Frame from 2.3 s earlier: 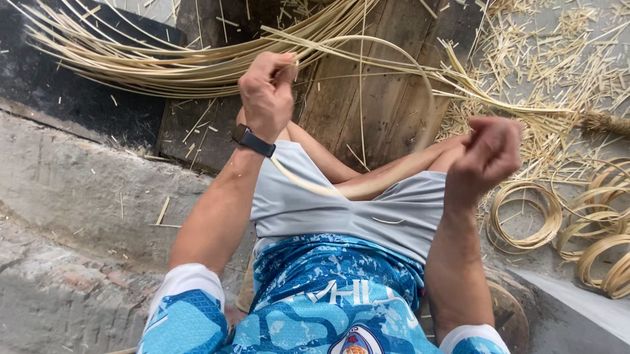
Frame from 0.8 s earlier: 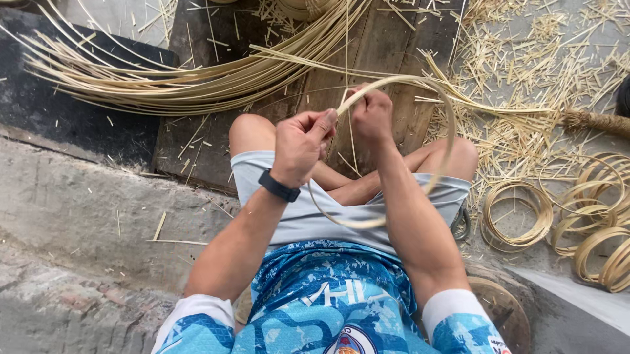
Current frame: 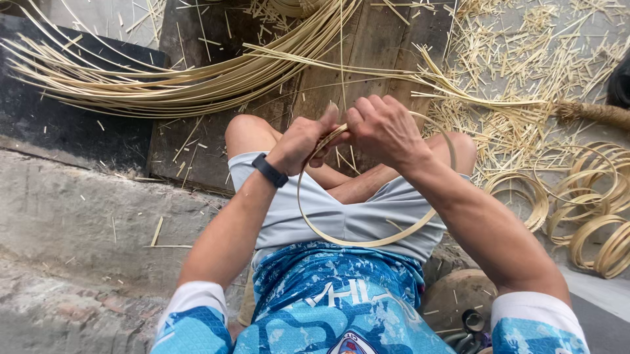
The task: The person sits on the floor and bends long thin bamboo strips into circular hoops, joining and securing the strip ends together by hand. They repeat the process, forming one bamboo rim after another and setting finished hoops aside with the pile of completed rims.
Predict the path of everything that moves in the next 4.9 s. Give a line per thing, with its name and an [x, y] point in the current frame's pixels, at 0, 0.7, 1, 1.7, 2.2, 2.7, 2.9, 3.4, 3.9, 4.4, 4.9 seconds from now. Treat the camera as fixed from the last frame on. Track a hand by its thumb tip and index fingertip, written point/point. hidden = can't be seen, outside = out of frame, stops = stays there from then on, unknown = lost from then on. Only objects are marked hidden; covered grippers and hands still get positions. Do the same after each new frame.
bamboo strip hoop: [377, 177] [374, 176] [333, 85] [343, 127] [518, 89] [575, 33] stops
bamboo strip hoop: hidden hidden hidden hidden hidden hidden hidden hidden [201, 102] [181, 98] [317, 144]
small bunch of thin bamboo strips: [337, 67] [337, 67] [337, 67] [337, 67] [337, 67] [337, 67] [337, 67] [335, 102] [404, 51] [379, 74] [379, 74]
left hand: [326, 107]/[341, 140] [314, 93]/[324, 139] [242, 66]/[267, 81] [272, 76]/[274, 98] [264, 96]/[265, 99] [234, 80]/[225, 59] [231, 89]/[227, 74] [221, 119]/[218, 97] [212, 96]/[209, 94] [189, 102]/[183, 102] [196, 168]/[193, 161]
right hand: [334, 133]/[360, 121] [336, 120]/[356, 108] [445, 77]/[414, 82] [438, 86]/[426, 107] [498, 115]/[482, 116] [431, 141]/[437, 137] [362, 132]/[371, 121] [337, 115]/[332, 109] [426, 21]/[421, 21] [373, 43]/[361, 50] [597, 111]/[599, 106]

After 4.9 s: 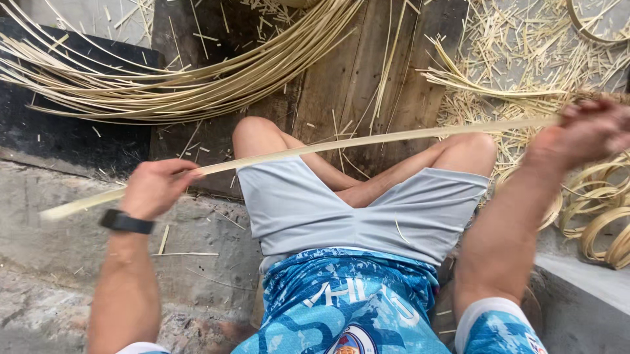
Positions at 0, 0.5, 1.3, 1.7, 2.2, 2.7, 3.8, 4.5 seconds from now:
bamboo strip hoop: [325, 146] [362, 174] [359, 171] [363, 173] [365, 183] [354, 136] [338, 90] [343, 110]
thin bamboo binding strip: hidden hidden hidden hidden hidden hidden [358, 117] [334, 152]
left hand: [200, 175]/[196, 167] [139, 122]/[121, 116] [368, 145]/[361, 156] [366, 153]/[359, 163] [366, 173]/[363, 182] [313, 134]/[315, 148] [315, 137]/[325, 138] [323, 151]/[332, 151]
right hand: [623, 105]/[625, 99] outside [398, 158]/[371, 160] [388, 162]/[388, 149] [382, 182]/[381, 173] [431, 125]/[443, 116] [374, 126]/[378, 118] [339, 148]/[339, 147]

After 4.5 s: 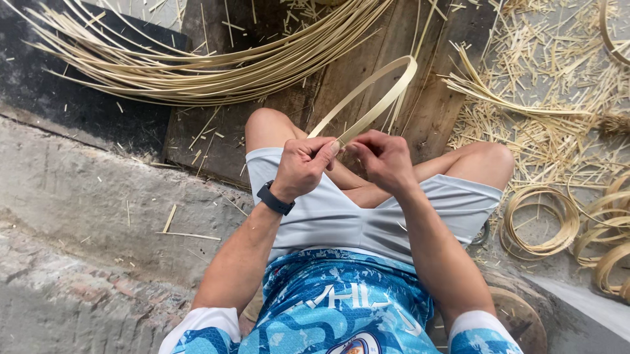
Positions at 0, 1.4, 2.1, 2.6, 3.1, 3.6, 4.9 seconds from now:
bamboo strip hoop: [359, 106] [401, 162] [373, 106] [398, 114] [359, 97] [362, 103] [279, 189]
thin bamboo binding strip: [346, 148] [355, 161] [347, 143] [335, 138] [328, 155] hidden [340, 102]
left hand: [335, 146]/[345, 147] [358, 175]/[363, 180] [336, 137]/[343, 143] [352, 158]/[357, 158] [331, 140]/[328, 119] [287, 138]/[294, 140] [334, 135]/[344, 137]
right hand: [352, 145]/[351, 144] [357, 114]/[354, 126] [360, 181]/[358, 178] [359, 110]/[346, 119] [345, 142]/[339, 146] [304, 142]/[299, 141] [347, 138]/[351, 138]

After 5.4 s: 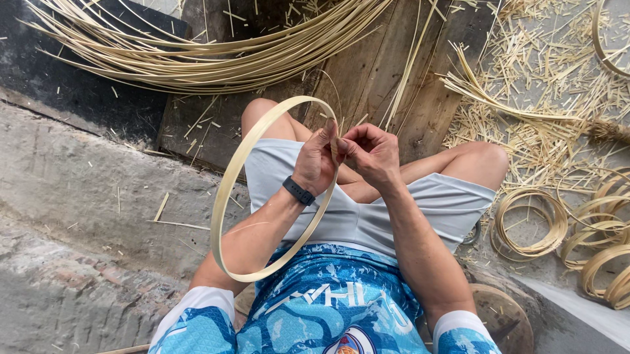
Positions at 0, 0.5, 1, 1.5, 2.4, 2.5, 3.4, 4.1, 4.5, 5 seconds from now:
bamboo strip hoop: [276, 189] [295, 197] [347, 176] [393, 163] [405, 172] [407, 175] [423, 143] [387, 178] [382, 185] [386, 181]
thin bamboo binding strip: [333, 93] [357, 91] [372, 111] [389, 136] [386, 155] [381, 152] hidden hidden hidden hidden
left hand: [323, 121]/[332, 138] [343, 130]/[340, 145] [342, 103]/[335, 101] [385, 137]/[393, 124] [381, 153]/[389, 142] [381, 158]/[388, 146] [356, 100]/[357, 103] [342, 116]/[352, 121] [355, 79]/[352, 134] [351, 89]/[356, 135]
right hand: [341, 141]/[344, 141] [348, 144]/[359, 144] [399, 117]/[400, 112] [396, 136]/[382, 152] [393, 161]/[385, 179] [389, 160]/[383, 175] [361, 108]/[366, 116] [362, 142]/[379, 108] [362, 122]/[376, 124] [361, 123]/[387, 115]

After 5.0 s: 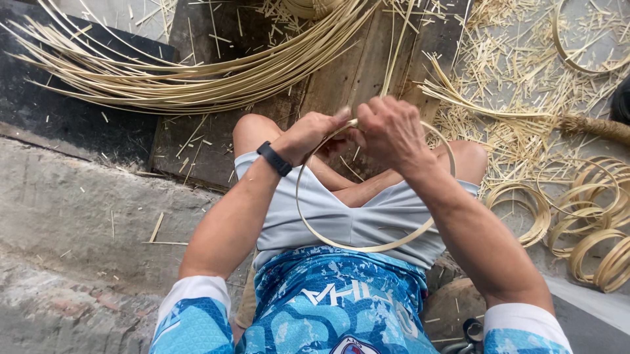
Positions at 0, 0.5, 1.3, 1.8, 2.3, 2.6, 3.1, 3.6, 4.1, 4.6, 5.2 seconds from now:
bamboo strip hoop: [376, 185] [379, 171] [362, 132] [410, 89] [523, 54] [614, 26] stops
bamboo strip hoop: hidden hidden hidden hidden hidden [210, 90] [237, 112] [357, 174] [391, 181] [354, 183] [356, 162]
left hand: [336, 100]/[344, 143] [326, 110]/[317, 137] [296, 70]/[295, 92] [283, 86]/[281, 81] [234, 96]/[226, 79] [234, 83]/[229, 75] [230, 118]/[226, 114] [214, 165]/[212, 165] [123, 134]/[125, 138] [244, 92]/[257, 82] [376, 141]/[369, 153]
right hand: [348, 132]/[371, 123] [369, 106]/[396, 120] [445, 105]/[428, 124] [475, 127]/[466, 132] [452, 165]/[456, 160] [447, 156]/[450, 156] [444, 111]/[434, 104] [615, 172]/[607, 170] outside [484, 129]/[488, 119] [393, 159]/[365, 153]

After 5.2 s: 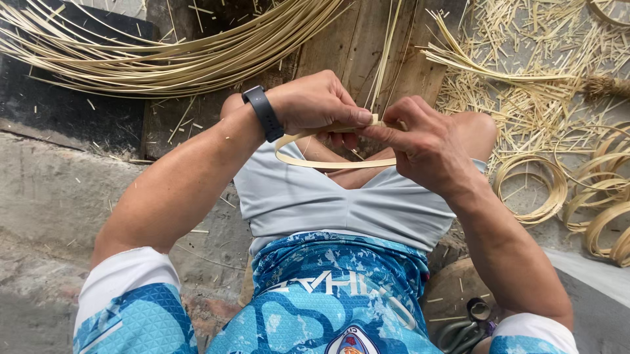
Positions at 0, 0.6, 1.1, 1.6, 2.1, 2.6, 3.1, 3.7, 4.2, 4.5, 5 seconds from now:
bamboo strip hoop: [349, 143] [357, 154] [361, 159] [360, 159] [358, 150] [366, 121] [308, 71] [327, 52] [325, 67] [336, 76] [346, 84]
thin bamboo binding strip: hidden hidden hidden hidden hidden hidden hidden [365, 92] [321, 124] [336, 153] [290, 83]
left hand: [369, 119]/[363, 132] [361, 144]/[363, 153] [359, 153]/[350, 166] [355, 155]/[346, 169] [364, 123]/[365, 141] [330, 113]/[339, 126] [260, 101]/[273, 109] [302, 100]/[314, 107] [304, 117]/[317, 120] [310, 120]/[320, 126] [331, 117]/[330, 128]
right hand: [390, 137]/[358, 133] [381, 150]/[385, 142] [374, 160]/[376, 151] [371, 161]/[374, 149] [400, 130]/[421, 129] [421, 81]/[424, 79] [379, 113]/[391, 113] [364, 119]/[360, 111] [331, 121]/[336, 122] [337, 115]/[334, 113] [348, 105]/[353, 94]

